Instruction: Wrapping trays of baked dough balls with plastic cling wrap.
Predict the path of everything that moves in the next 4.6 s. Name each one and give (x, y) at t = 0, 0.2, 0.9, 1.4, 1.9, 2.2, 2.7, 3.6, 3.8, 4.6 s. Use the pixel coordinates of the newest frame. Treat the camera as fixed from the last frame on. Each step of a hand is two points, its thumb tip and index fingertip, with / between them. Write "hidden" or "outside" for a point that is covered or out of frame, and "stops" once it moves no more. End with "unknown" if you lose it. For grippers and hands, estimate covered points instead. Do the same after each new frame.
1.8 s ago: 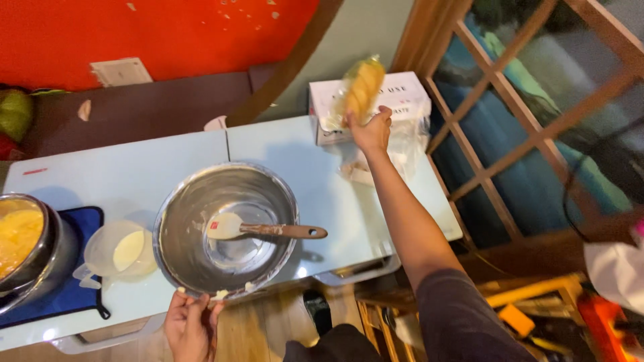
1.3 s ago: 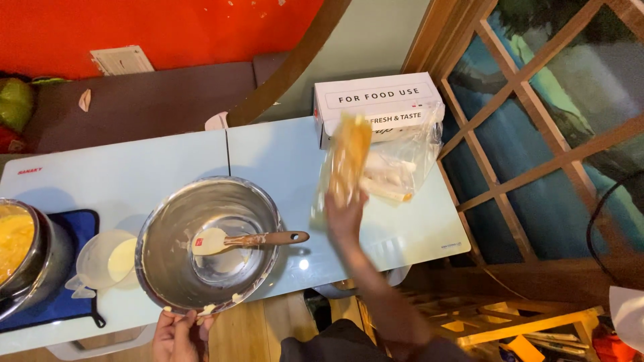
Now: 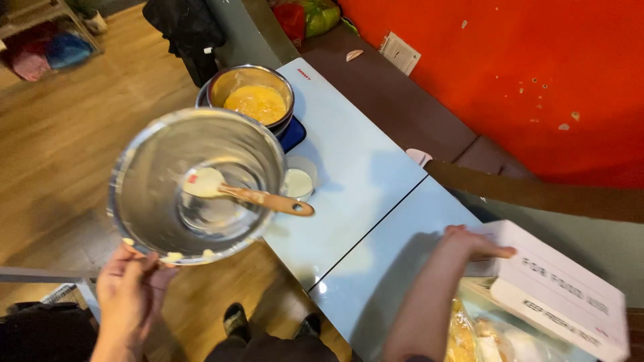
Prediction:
steel mixing bowl with spatula: (197, 186) (58, 168) outside outside outside outside hidden hidden outside outside
white cling wrap box: (548, 290) (471, 256) (409, 247) (217, 319) outside outside outside outside outside outside
left hand: (149, 254)/(152, 241) (51, 253)/(51, 241) outside outside outside outside outside outside outside outside
right hand: (518, 252)/(493, 247) (464, 247)/(457, 236) (419, 295)/(412, 314) outside outside outside outside outside outside outside

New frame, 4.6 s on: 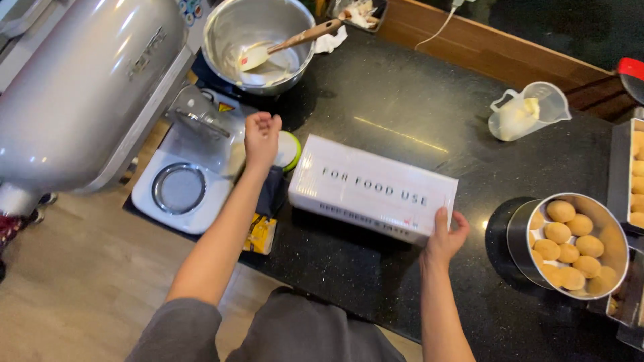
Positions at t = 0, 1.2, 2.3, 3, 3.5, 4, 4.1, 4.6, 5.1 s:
white cling wrap box: (372, 190) (388, 165) (391, 165) (383, 161) (382, 163) (389, 173) (393, 176) (417, 183) (415, 175)
round green and white container: (287, 151) (292, 146) (286, 145) (283, 126) stops
dark gray cloth: (273, 191) (249, 183) (275, 127) (278, 149) stops
yellow packet: (260, 233) (260, 233) (260, 233) (252, 233) (271, 161) (264, 170) stops
left hand: (278, 118)/(269, 117) (306, 165)/(278, 123) (296, 172)/(282, 127) (274, 251)/(243, 225) (289, 170)/(258, 149) (301, 168)/(288, 151) (294, 151)/(281, 136) (342, 151)/(333, 122) (311, 160)/(301, 156)
right hand: (442, 210)/(452, 213) (454, 184)/(463, 190) (457, 183)/(464, 189) (449, 180)/(457, 184) (444, 179)/(454, 184) (448, 196)/(450, 194) (457, 217)/(456, 217) (525, 273)/(517, 274) outside

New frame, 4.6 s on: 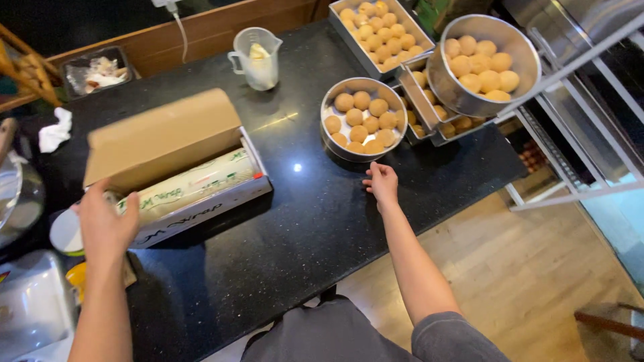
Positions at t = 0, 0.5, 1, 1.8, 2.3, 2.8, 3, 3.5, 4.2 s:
white cling wrap box: (181, 181) (192, 172) (168, 172) (133, 189) (22, 224) (12, 239) stops
round metal pan of dough balls: (483, 65) (485, 65) (469, 63) (279, 239) (204, 278) stops
sheet of clear cling film: hidden hidden hidden hidden hidden (174, 196) (184, 185) (121, 107) (238, 272)
left hand: (141, 198)/(106, 181) (124, 229)/(115, 232) (117, 217)/(110, 224) (122, 218)/(121, 223) (105, 223)/(105, 227) (115, 222)/(117, 226) (115, 207)/(118, 214) outside (199, 349)/(195, 357)
right hand: (373, 164)/(372, 168) (511, 94)/(492, 114) (494, 89)/(484, 82) (339, 237)/(332, 238) (262, 262)/(266, 263) (229, 174)/(249, 174) (248, 159)/(257, 163) (217, 29)/(216, 32) (309, 285)/(321, 294)

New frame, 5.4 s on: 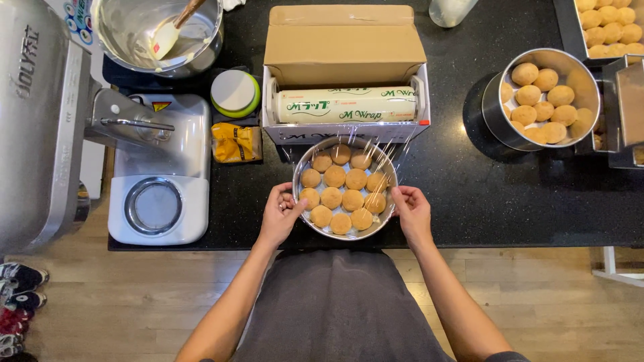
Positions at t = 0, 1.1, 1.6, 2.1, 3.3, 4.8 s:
round metal pan of dough balls: (345, 188) (345, 188) (345, 188) (345, 188) (347, 205) (346, 205)
sheet of clear cling film: (345, 183) (343, 186) (343, 186) (338, 186) (348, 204) (347, 205)
left hand: (305, 201)/(295, 187) (421, 122)/(418, 118) (265, 140)/(254, 139) (299, 131)/(304, 139) (289, 189)/(293, 183) (291, 209)/(292, 207)
right hand: (396, 190)/(395, 191) (407, 134)/(403, 131) (395, 130)/(385, 140) (376, 132)/(373, 141) (401, 187)/(399, 181) (413, 198)/(405, 196)

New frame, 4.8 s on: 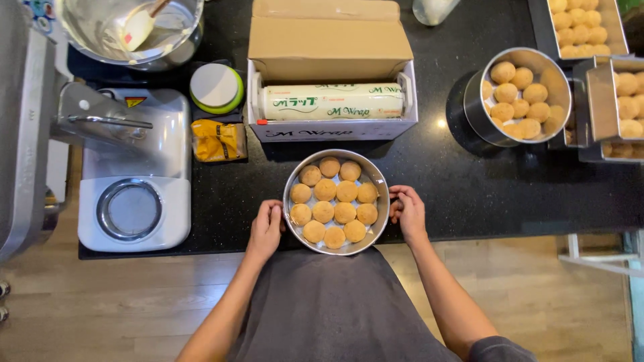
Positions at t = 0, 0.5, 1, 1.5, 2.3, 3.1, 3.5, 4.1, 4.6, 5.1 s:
round metal pan of dough balls: (335, 202) (341, 196) (339, 191) (331, 190) (331, 192) (331, 191) (333, 192) (333, 191) (335, 187) (334, 185)
sheet of clear cling film: (335, 202) (340, 196) (339, 191) (332, 191) (332, 192) (332, 192) (333, 192) (333, 191) (335, 187) (334, 185)
left hand: (279, 208)/(280, 206) (292, 220)/(292, 215) (293, 217)/(293, 222) (288, 211)/(289, 208) (281, 210)/(284, 209) (285, 210)/(283, 210) (284, 210)/(283, 210) (286, 210)/(286, 210) (289, 206)/(286, 191) (287, 206)/(285, 190)
right hand: (400, 193)/(391, 190) (400, 194)/(388, 203) (393, 188)/(388, 203) (386, 167)/(377, 171) (375, 159)/(374, 169) (384, 156)/(372, 167) (381, 160)/(378, 170) (377, 163)/(376, 169) (389, 201)/(381, 197) (386, 203)/(380, 203)

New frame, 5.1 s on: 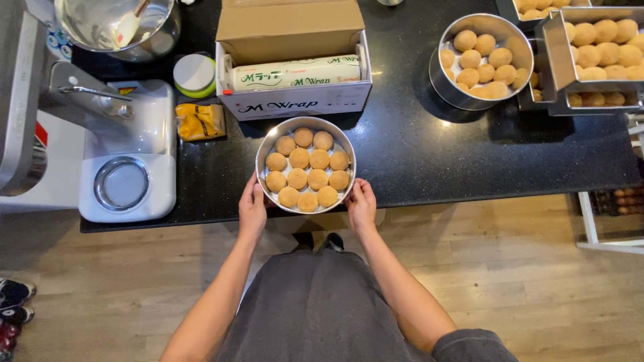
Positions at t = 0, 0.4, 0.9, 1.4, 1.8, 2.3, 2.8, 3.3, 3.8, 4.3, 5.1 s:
white cling wrap box: (293, 62) (293, 62) (293, 62) (293, 62) (293, 62) (293, 62) (293, 62) (293, 62) (293, 62) (296, 65) (304, 68)
round metal pan of dough balls: (305, 165) (300, 164) (298, 164) (298, 166) (298, 167) (303, 165) (301, 166) (293, 169) (204, 189) (201, 180) (201, 180)
sheet of clear cling film: (305, 165) (300, 164) (298, 164) (298, 166) (298, 167) (303, 165) (301, 166) (293, 169) (204, 189) (201, 180) (201, 180)
left hand: (258, 184)/(259, 171) (261, 194)/(253, 177) (253, 191)/(255, 179) (259, 189)/(256, 179) (258, 190)/(257, 181) (263, 188)/(260, 180) (304, 217)/(256, 183) (263, 196)/(244, 166) (182, 172)/(149, 164) (241, 95)/(222, 82) (254, 98)/(248, 102)
right hand: (357, 182)/(351, 183) (346, 188)/(344, 184) (350, 184)/(350, 183) (353, 174)/(343, 177) (351, 174)/(346, 178) (332, 202)/(348, 180) (306, 230)/(306, 222) (316, 165)/(335, 149) (251, 190)/(272, 169) (362, 98)/(376, 82) (590, 91)/(578, 109)

